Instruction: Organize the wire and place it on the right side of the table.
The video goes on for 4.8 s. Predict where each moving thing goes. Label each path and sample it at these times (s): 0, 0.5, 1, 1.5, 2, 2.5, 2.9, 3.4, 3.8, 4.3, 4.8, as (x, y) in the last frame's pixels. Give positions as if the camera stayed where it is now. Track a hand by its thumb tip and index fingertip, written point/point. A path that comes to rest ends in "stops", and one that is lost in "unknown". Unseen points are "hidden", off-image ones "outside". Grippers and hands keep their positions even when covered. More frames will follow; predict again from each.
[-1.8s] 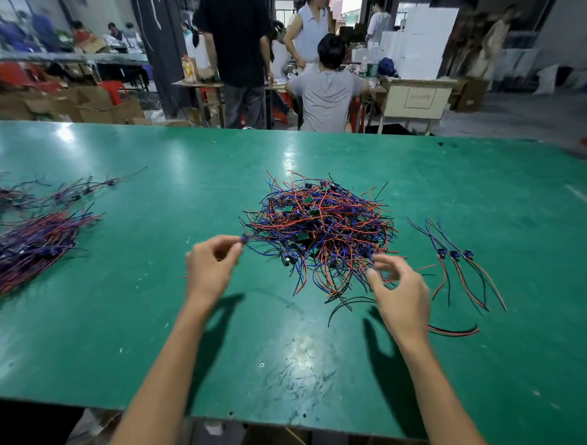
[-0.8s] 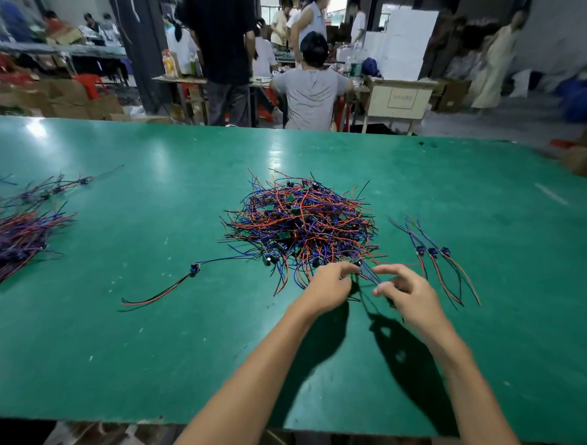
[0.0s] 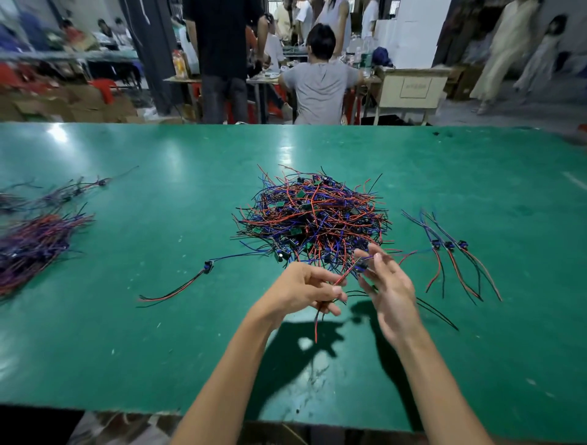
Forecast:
wired module with red, black and blue leads: (360, 267) (329, 298) (323, 312) (326, 316) (323, 316) (306, 280) (335, 273) (320, 286) (322, 298) (321, 308) (321, 311)
left hand: (339, 291)/(343, 283) (332, 308)/(329, 290) (326, 297)/(335, 307) (335, 308)/(343, 317) (329, 303)/(337, 308) (302, 274)/(305, 273) (280, 279)/(279, 276) (323, 276)/(326, 277) (327, 294)/(333, 293) (334, 303)/(332, 311) (331, 306)/(325, 317)
right hand: (373, 255)/(367, 246) (333, 280)/(327, 279) (328, 289)/(319, 291) (345, 268)/(333, 267) (352, 257)/(340, 258) (314, 293)/(317, 291) (350, 269)/(345, 276) (324, 278)/(322, 285) (336, 290)/(327, 289) (340, 298)/(330, 299) (356, 272)/(341, 269)

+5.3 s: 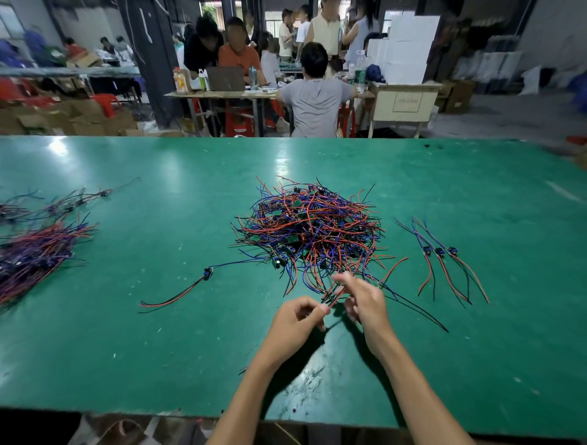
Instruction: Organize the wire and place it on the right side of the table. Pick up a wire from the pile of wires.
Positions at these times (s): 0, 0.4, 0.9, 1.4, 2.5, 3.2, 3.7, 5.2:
wired module with red, black and blue leads: (320, 307) (325, 302) (319, 302) (325, 300) (430, 250) stops
wired module with red, black and blue leads: (372, 287) (372, 287) (372, 287) (372, 287) (372, 287) (372, 285) (333, 282) (304, 281)
left hand: (326, 305)/(327, 317) (298, 312)/(306, 310) (291, 312)/(296, 302) (301, 306)/(304, 309) (278, 305)/(281, 299) (280, 305)/(285, 300) (333, 272)/(343, 279) (300, 287)/(303, 287)
right hand: (346, 274)/(334, 276) (359, 276)/(353, 274) (360, 280)/(354, 271) (342, 285)/(340, 284) (434, 246)/(415, 257) (369, 281)/(375, 273) (337, 292)/(335, 268) (312, 303)/(307, 312)

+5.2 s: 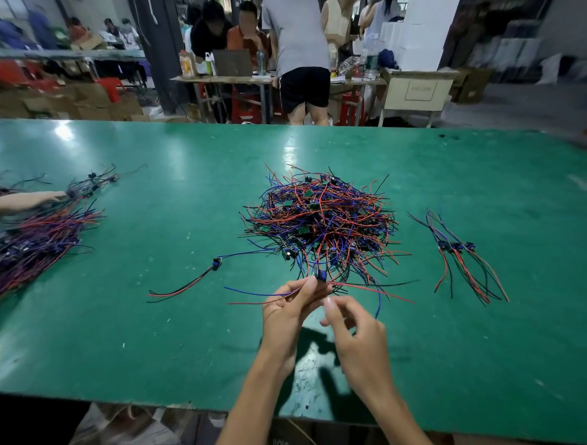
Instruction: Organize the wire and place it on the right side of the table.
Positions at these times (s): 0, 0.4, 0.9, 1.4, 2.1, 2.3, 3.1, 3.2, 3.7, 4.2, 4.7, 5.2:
wired module with red, black and blue leads: (322, 277) (331, 286) (349, 286) (337, 292) (330, 300) (329, 303) (339, 293) (349, 285) (329, 290) (318, 298) (321, 309) (316, 313)
left hand: (314, 282)/(316, 281) (319, 291)/(320, 292) (282, 291)/(273, 284) (334, 287)/(354, 288) (340, 294)/(343, 305) (340, 298)/(344, 308) (335, 294)/(333, 286) (328, 300)/(325, 282) (325, 283)/(343, 287) (321, 286)/(333, 292) (325, 298)/(333, 306) (321, 302)/(327, 307)
right hand: (328, 299)/(321, 308) (346, 279)/(339, 291) (361, 281)/(355, 287) (343, 280)/(343, 291) (347, 286)/(333, 287) (358, 282)/(342, 281) (357, 276)/(344, 281) (370, 270)/(356, 272) (338, 307)/(339, 291) (335, 283)/(320, 287) (324, 289)/(317, 291) (320, 289)/(308, 293)

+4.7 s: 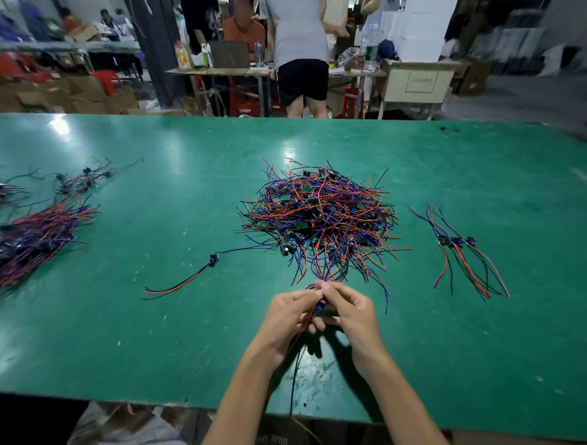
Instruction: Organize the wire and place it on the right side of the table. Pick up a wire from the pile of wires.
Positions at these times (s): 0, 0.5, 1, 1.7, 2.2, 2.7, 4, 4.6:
wired module with red, black and blue leads: (319, 306) (312, 309) (315, 319) (330, 309) (335, 287) (341, 295) (435, 240) (445, 233)
left hand: (323, 294)/(332, 302) (318, 298)/(325, 304) (322, 307)/(331, 312) (324, 299)/(329, 317) (317, 298)/(314, 298) (308, 290)/(308, 303) (300, 287)/(301, 295) (297, 284)/(298, 297)
right hand: (322, 285)/(314, 287) (318, 285)/(305, 289) (340, 256)/(327, 256) (343, 277)/(336, 285) (364, 276)/(354, 268) (370, 277)/(363, 274) (431, 209)/(428, 217) (421, 251)/(433, 247)

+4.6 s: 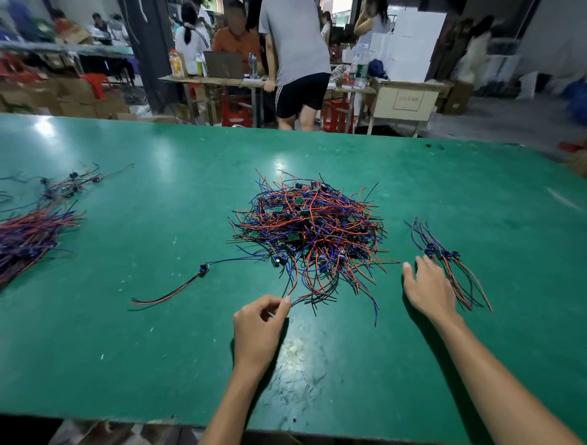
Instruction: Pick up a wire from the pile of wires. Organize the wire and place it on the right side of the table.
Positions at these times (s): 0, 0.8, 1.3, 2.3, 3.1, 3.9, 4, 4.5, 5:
green circuit board with colored leads: hidden (327, 264) (342, 269) (331, 287) (336, 279) (317, 288) (317, 293) (307, 303) (277, 304)
left hand: (288, 297)/(290, 310) (285, 299)/(290, 312) (284, 299)/(291, 312) (327, 286)/(326, 288) (325, 285)/(327, 284) (317, 278)/(316, 286) (319, 282)/(312, 285) (322, 298)/(310, 286) (298, 294)/(286, 285)
right hand: (409, 265)/(421, 261) (315, 260)/(327, 254) (334, 258)/(339, 270) (325, 294)/(323, 299) (331, 296)/(337, 296) (335, 289)/(331, 285) (334, 293)/(330, 286) (335, 301)/(329, 285) (323, 307)/(325, 280)

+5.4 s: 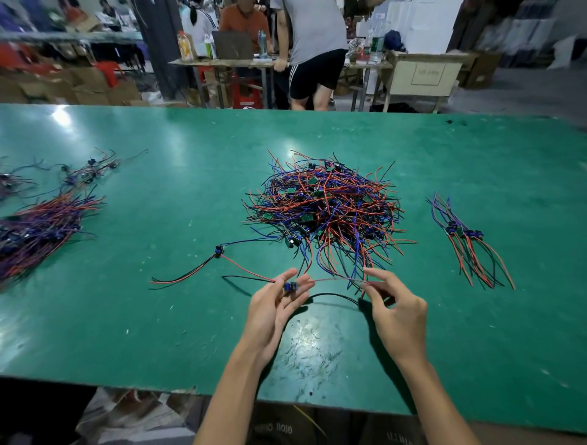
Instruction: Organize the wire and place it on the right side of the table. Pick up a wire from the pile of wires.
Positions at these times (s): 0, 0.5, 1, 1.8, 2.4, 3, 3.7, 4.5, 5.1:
green circuit board with colored leads: (290, 287) (300, 287) (261, 248) (193, 261) stops
small module with black lead: (292, 241) (292, 241) (292, 241) (292, 241) (292, 241) (299, 249) (280, 244) (212, 252) (162, 258)
left hand: (282, 277)/(296, 271) (294, 274)/(310, 274) (263, 241)/(275, 255) (217, 243)/(202, 245) (299, 235)/(288, 228) (305, 252)/(299, 240) (282, 253)/(270, 231) (200, 233)/(209, 222) (300, 245)/(292, 244)
right hand: (362, 288)/(363, 271) (370, 263)/(371, 258) (317, 276)/(316, 258) (371, 285)/(366, 282) (370, 287)/(364, 286) stops

